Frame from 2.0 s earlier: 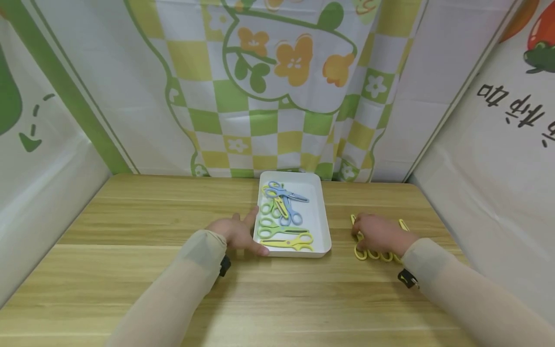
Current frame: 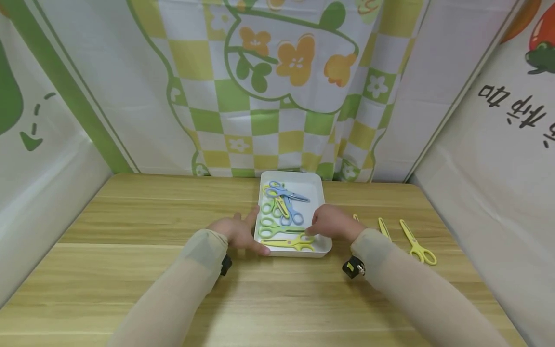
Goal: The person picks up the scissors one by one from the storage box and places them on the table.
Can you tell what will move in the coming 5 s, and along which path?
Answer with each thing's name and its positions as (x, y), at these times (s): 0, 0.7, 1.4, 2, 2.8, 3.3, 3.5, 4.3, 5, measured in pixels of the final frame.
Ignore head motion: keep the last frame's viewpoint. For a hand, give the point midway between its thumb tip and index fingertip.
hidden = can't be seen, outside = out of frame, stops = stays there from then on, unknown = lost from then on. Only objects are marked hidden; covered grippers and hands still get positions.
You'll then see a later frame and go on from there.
yellow scissors: (293, 244) (296, 243) (299, 242) (301, 241) (304, 234) (305, 232) (305, 230) (310, 223) (326, 210)
right hand: (303, 230) (311, 233) (311, 234) (311, 233) (314, 230) (313, 229) (313, 228) (314, 224) (326, 216)

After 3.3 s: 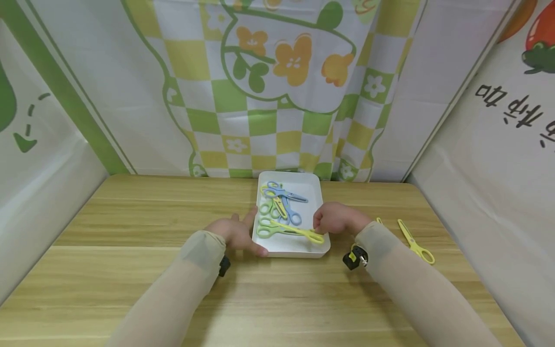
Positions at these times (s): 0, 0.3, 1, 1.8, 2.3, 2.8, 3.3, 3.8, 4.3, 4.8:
yellow scissors: (303, 232) (303, 230) (309, 223) (324, 211) (335, 209) (339, 213) (343, 230) (340, 246) (344, 256) (341, 257)
right hand: (311, 229) (311, 228) (312, 225) (325, 216) (343, 218) (352, 220) (353, 229) (352, 246) (353, 258) (336, 261)

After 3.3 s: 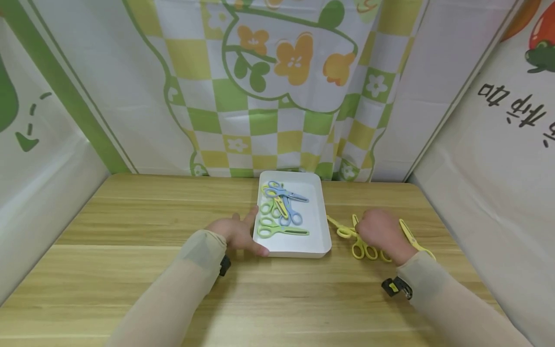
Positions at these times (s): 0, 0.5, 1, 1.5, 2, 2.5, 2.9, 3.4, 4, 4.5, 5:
yellow scissors: (344, 229) (341, 246) (345, 256) (342, 257) (343, 257) (347, 261) stops
right hand: (354, 229) (353, 246) (354, 258) (337, 261) (336, 252) (311, 225) stops

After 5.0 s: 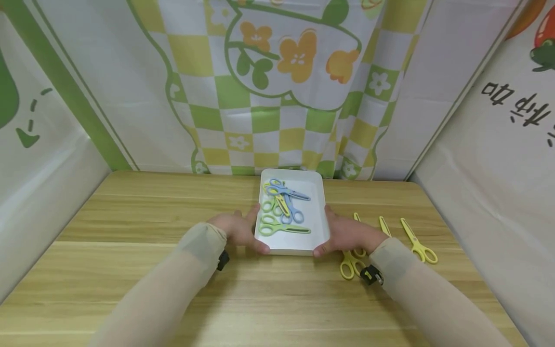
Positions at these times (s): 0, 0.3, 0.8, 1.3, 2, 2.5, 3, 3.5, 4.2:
left hand: (257, 224) (258, 217) (279, 228) (278, 219) (265, 223) (262, 220) (263, 221) (261, 219) (260, 234)

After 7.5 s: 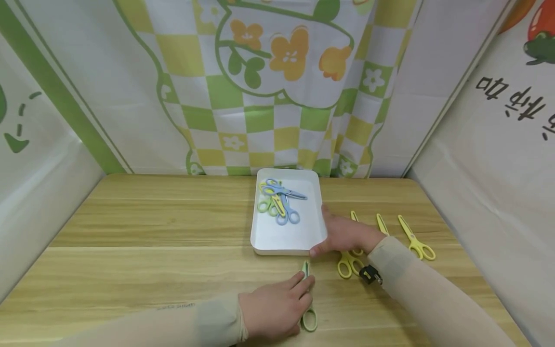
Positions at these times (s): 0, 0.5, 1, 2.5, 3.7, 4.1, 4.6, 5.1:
green scissors: (308, 296) (320, 292) stops
blue scissors: (287, 209) (287, 209) (287, 209) (287, 209) (288, 218) (289, 219) (287, 218) (285, 222)
left hand: (294, 309) (308, 303) (316, 303) (293, 226) (282, 232) (283, 235) (270, 215) (263, 218)

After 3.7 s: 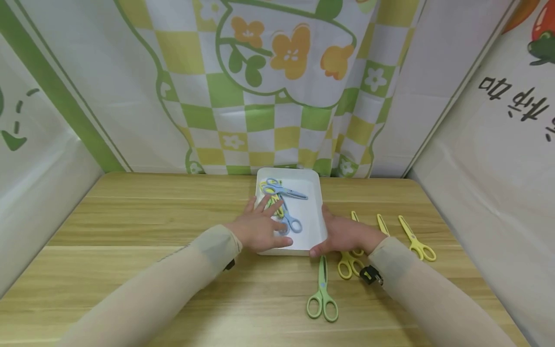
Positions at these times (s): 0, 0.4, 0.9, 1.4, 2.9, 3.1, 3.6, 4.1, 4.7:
blue scissors: (288, 218) (289, 219) (288, 218) (286, 222) (282, 223) (283, 222) (278, 225) (273, 238) (271, 256)
left hand: (282, 232) (283, 235) (270, 215) (263, 218) (256, 223) (255, 224) (250, 231) (242, 241) (240, 262)

